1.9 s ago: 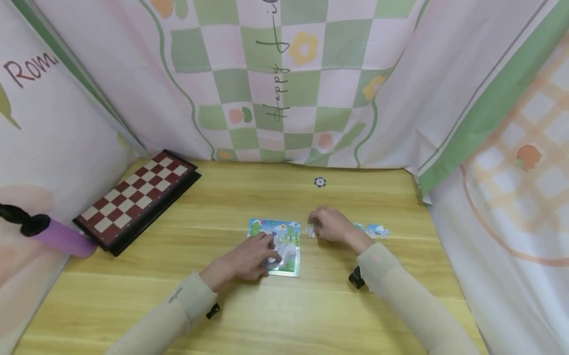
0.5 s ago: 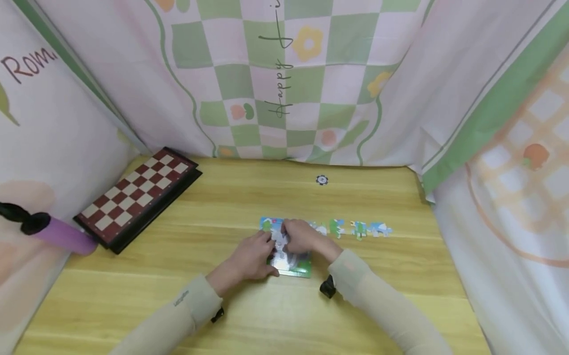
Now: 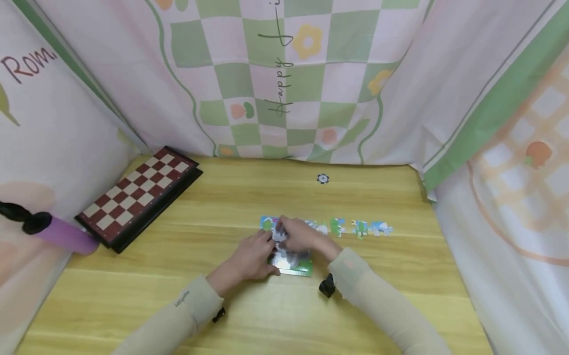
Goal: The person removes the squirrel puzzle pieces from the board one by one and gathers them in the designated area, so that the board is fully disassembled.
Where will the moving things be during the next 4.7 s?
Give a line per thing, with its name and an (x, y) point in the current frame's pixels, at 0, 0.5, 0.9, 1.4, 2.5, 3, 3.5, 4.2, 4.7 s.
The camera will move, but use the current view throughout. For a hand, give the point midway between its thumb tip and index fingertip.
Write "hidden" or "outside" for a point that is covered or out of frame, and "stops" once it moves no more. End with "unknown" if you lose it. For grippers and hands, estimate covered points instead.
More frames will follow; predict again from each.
squirrel puzzle board: (286, 247) (286, 246) (277, 242) (268, 239) (260, 237) (269, 246) stops
gray squirrel ear puzzle piece: (280, 235) (301, 213) (308, 209) (302, 220) stops
left hand: (288, 264) (288, 264) (280, 259) (270, 254) (264, 253) (274, 262) (266, 246) stops
right hand: (289, 239) (308, 213) (317, 208) (310, 217) (309, 220) (280, 243) (268, 245) stops

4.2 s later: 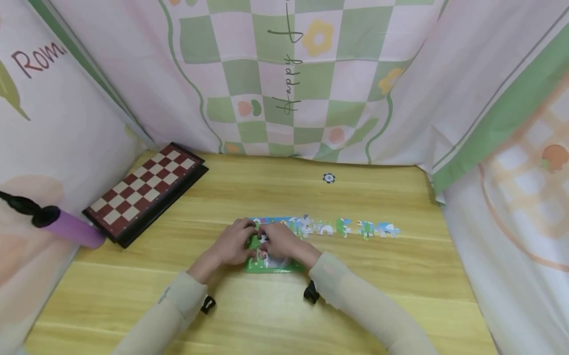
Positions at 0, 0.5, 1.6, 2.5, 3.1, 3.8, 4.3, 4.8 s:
green tree and squirrel face puzzle piece: (256, 242) (256, 242) (258, 235) (317, 244) (317, 250) hidden hidden hidden
left hand: (270, 243) (269, 242) (269, 245) (270, 245) (270, 245) (270, 244) (275, 240) (292, 257)
right hand: (271, 242) (272, 247) (275, 238) (327, 247) (326, 247) (301, 252) stops

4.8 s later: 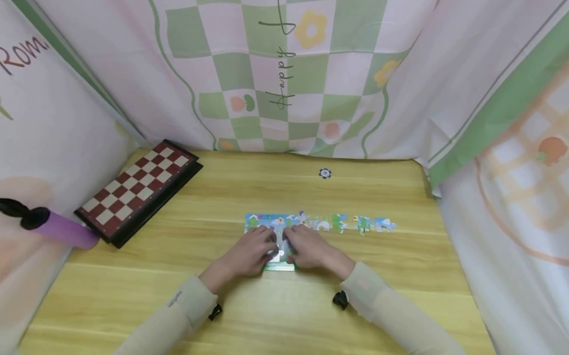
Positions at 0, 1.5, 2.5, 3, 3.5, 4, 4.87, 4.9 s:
gray and green corner puzzle piece: (286, 249) (321, 230) (338, 245) stops
right hand: (297, 249) (330, 227) (347, 241) (347, 241) (348, 243) (341, 237) (282, 255) (282, 255)

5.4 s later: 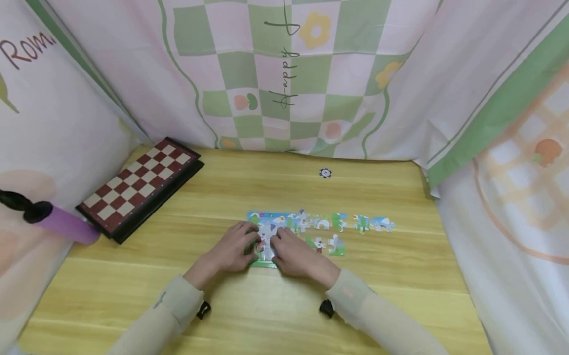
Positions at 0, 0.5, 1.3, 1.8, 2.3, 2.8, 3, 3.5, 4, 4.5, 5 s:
gray squirrel body puzzle piece: (269, 253) (271, 252) (272, 250) (289, 241) (327, 230) (363, 245) (364, 249) (362, 247) (358, 247) (363, 248) (363, 248)
right hand: (284, 252) (283, 253) (282, 251) (299, 240) (338, 228) (370, 240) (371, 244) (371, 237) (368, 236) (307, 240) (274, 247)

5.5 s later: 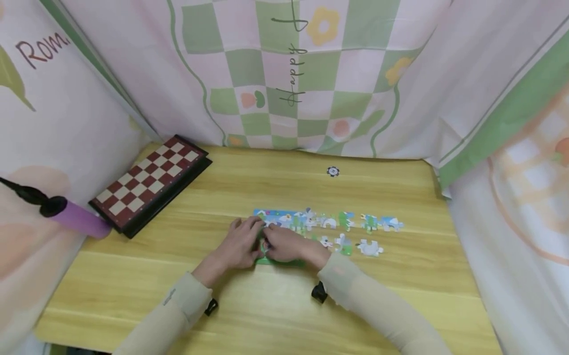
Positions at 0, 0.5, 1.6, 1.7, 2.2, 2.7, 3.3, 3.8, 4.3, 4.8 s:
green and brown corner puzzle piece: (263, 248) (262, 248) (266, 247) (270, 246) (355, 212) (399, 234) (397, 251) stops
right hand: (276, 246) (275, 246) (276, 249) (281, 244) (362, 213) (412, 228) (410, 246) (407, 248) (407, 243) (424, 220)

